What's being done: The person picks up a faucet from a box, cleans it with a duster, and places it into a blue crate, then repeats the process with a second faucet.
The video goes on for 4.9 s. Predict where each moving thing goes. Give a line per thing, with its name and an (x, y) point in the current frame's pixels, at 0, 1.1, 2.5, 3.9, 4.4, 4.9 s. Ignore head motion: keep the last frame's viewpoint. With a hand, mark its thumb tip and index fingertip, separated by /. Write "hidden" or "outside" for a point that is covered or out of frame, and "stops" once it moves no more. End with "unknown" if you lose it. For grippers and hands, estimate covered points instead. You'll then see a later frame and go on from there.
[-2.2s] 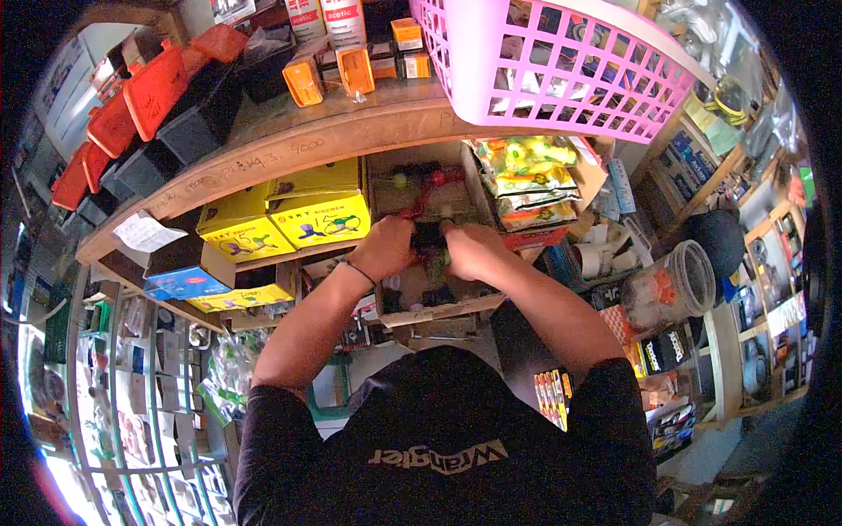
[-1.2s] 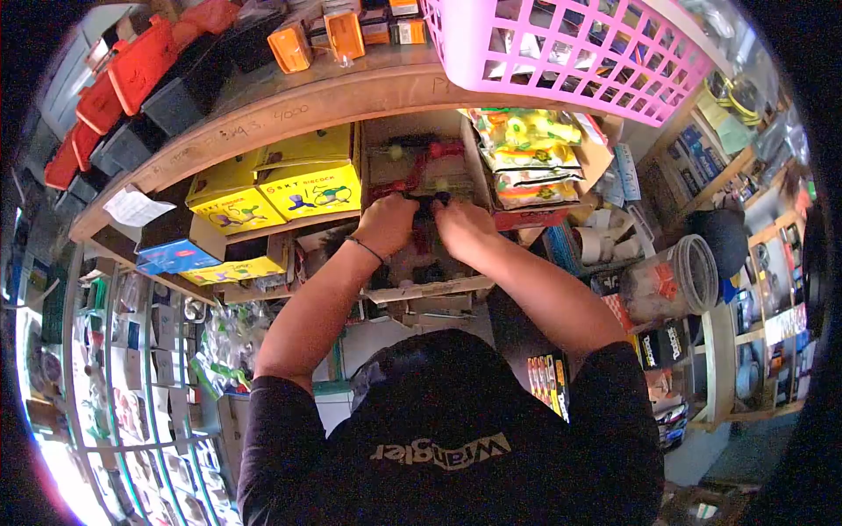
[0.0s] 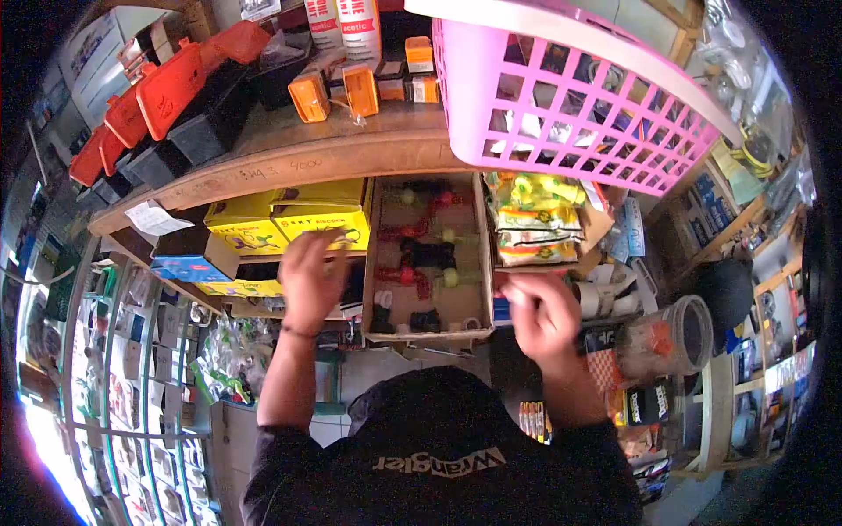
black feather duster: hidden (371, 269) (259, 376) (292, 443) (341, 465) (332, 457)
green plastic faucet with black handle: hidden hidden (239, 390) (297, 405) (296, 451) (305, 441)
left hand: (340, 247)/(337, 232) (316, 403)/(312, 408) (243, 386)/(229, 387) (285, 428)/(308, 398) (253, 449)/(307, 438) (285, 462)/(324, 416)
right hand: (523, 288)/(520, 277) (442, 348)/(450, 348) (317, 423)/(328, 430) (401, 507)/(394, 472) (418, 498)/(419, 476) (414, 509)/(412, 489)

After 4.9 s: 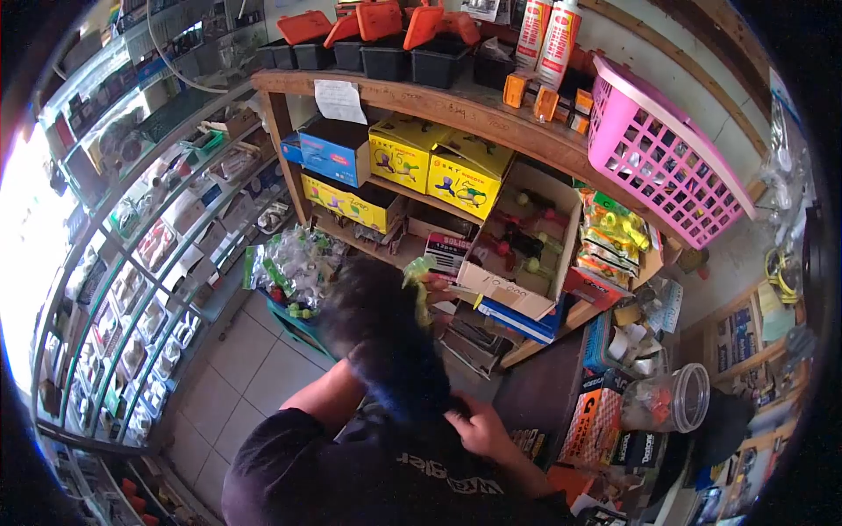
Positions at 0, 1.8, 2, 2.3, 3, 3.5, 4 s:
black feather duster: (388, 342) (508, 335) (479, 326) (485, 321) (411, 354) (460, 334) (486, 318)
green plastic faucet with black handle: (420, 281) (425, 304) (432, 300) (431, 297) (439, 302) (433, 301) (428, 300)
left hand: (396, 287)/(442, 273) (423, 293)/(439, 285) (409, 282)/(446, 270) (407, 282)/(439, 263) (413, 290)/(447, 265) (413, 282)/(435, 262) (394, 282)/(430, 270)
right hand: (446, 410)/(447, 398) (500, 409)/(501, 409) (478, 408)/(483, 401) (473, 404)/(475, 402) (464, 420)/(467, 427) (464, 410)/(465, 411) (466, 398)/(468, 407)

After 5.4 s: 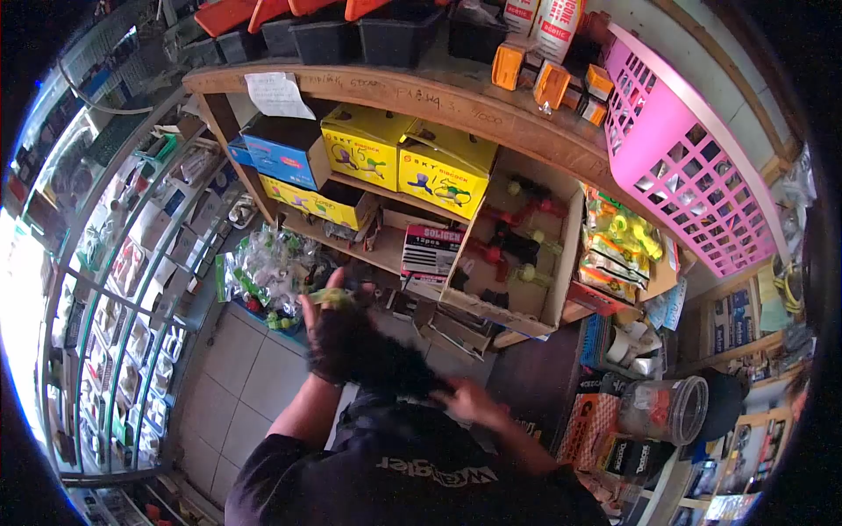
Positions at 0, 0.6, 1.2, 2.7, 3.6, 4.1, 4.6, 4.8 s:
black feather duster: (375, 358) (425, 262) (442, 236) stops
green plastic faucet with black handle: (331, 299) (300, 389) (376, 328) (490, 277) (529, 239) (536, 218) (546, 217) (543, 219)
left hand: (298, 294)/(337, 270) (288, 380)/(305, 373) (377, 322)/(381, 312) (470, 248)/(478, 240) (510, 253)/(510, 234) (530, 223)/(535, 209) (541, 218)/(552, 195) (528, 220)/(537, 204)
right hand: (435, 389)/(436, 374) (449, 282)/(460, 276) (431, 381)/(432, 376) (507, 296)/(532, 268) (535, 255)/(552, 238) (579, 217)/(570, 213) (570, 211)/(566, 206) (563, 213)/(562, 209)

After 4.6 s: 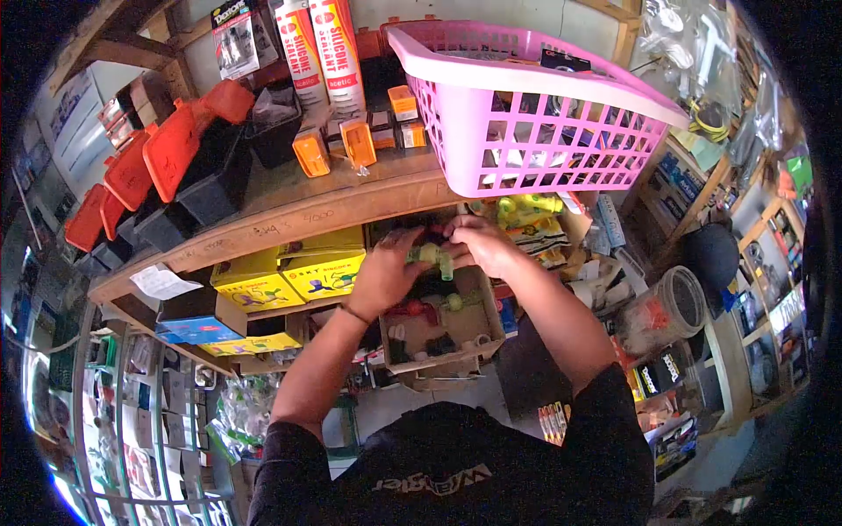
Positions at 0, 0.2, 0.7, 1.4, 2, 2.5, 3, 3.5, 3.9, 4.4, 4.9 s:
green plastic faucet with black handle: (432, 254) (433, 253) (422, 243) (418, 225) (430, 220) (431, 222) (428, 225) (428, 235) (434, 247) hidden hidden
left hand: (425, 260)/(423, 234) (419, 264)/(420, 244) (409, 252)/(400, 242) (403, 272)/(407, 266) (419, 290)/(417, 277) (423, 295)/(419, 289) (425, 297)/(421, 289) (405, 282)/(410, 276) (393, 276)/(401, 268) (399, 279)/(404, 271) (402, 278)/(405, 273)
right hand: (451, 232)/(445, 230) (448, 235)/(445, 233) (441, 240)/(442, 227) (430, 243)/(424, 216) (433, 222)/(428, 206) (436, 219)/(429, 208) (437, 217)/(432, 205) (440, 228)/(438, 228) (448, 242)/(449, 241) (432, 192)/(438, 180) (432, 183)/(443, 169)

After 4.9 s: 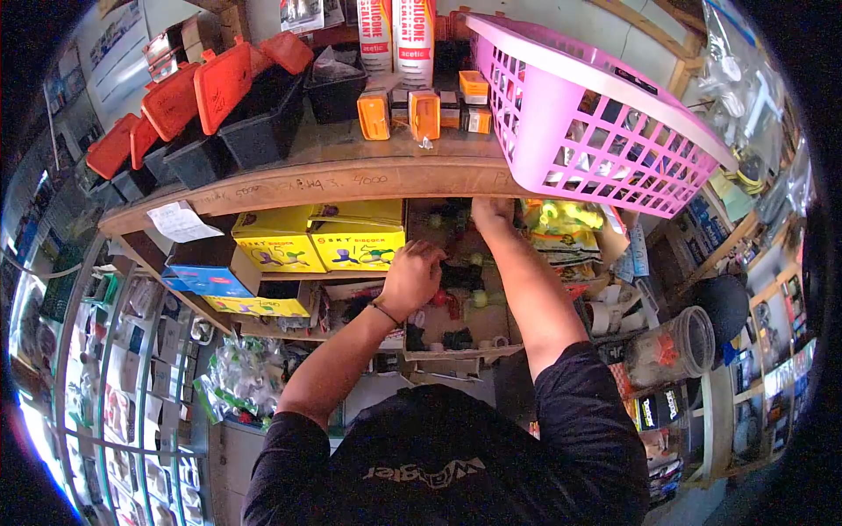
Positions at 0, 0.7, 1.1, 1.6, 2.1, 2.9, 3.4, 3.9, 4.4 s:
green plastic faucet with black handle: hidden (460, 214) (469, 205) hidden hidden (475, 247) stops
left hand: (435, 263)/(439, 259) (434, 266)/(441, 259) (427, 264)/(439, 258) (410, 257)/(416, 246) (411, 256)/(417, 247) (400, 254)/(403, 245) (332, 384)/(333, 382) (306, 433)/(303, 432) (269, 426)/(260, 425)
right hand: (478, 176)/(490, 164) (458, 214)/(468, 200) (458, 209)/(466, 194) (468, 226)/(467, 222) (467, 228)/(467, 227) (500, 350)/(503, 343) (486, 349)/(494, 345) (507, 344)/(512, 339) (308, 414)/(302, 404)

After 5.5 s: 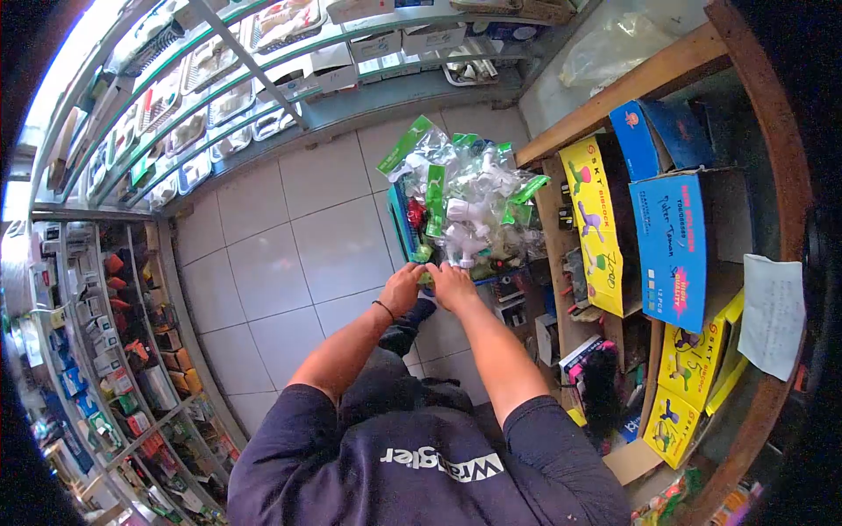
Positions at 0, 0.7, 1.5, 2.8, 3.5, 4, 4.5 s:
black feather duster: (600, 392) (600, 392) (600, 392) (468, 405) (441, 377) (425, 368) (404, 385)
green plastic faucet with black handle: (425, 274) (455, 290) (510, 436) hidden hidden (443, 360) (427, 373)
left hand: (420, 284)/(425, 268) (446, 297)/(449, 277) (509, 441)/(525, 439) (465, 397)/(491, 390) (370, 369)/(440, 370) (398, 351)/(452, 346) (378, 364)/(440, 356)
right hand: (436, 282)/(432, 267) (466, 310)/(464, 284) (527, 471)/(546, 464) (473, 502)/(479, 489) (444, 498)/(452, 484) (436, 496)/(445, 483) (431, 503)/(439, 490)

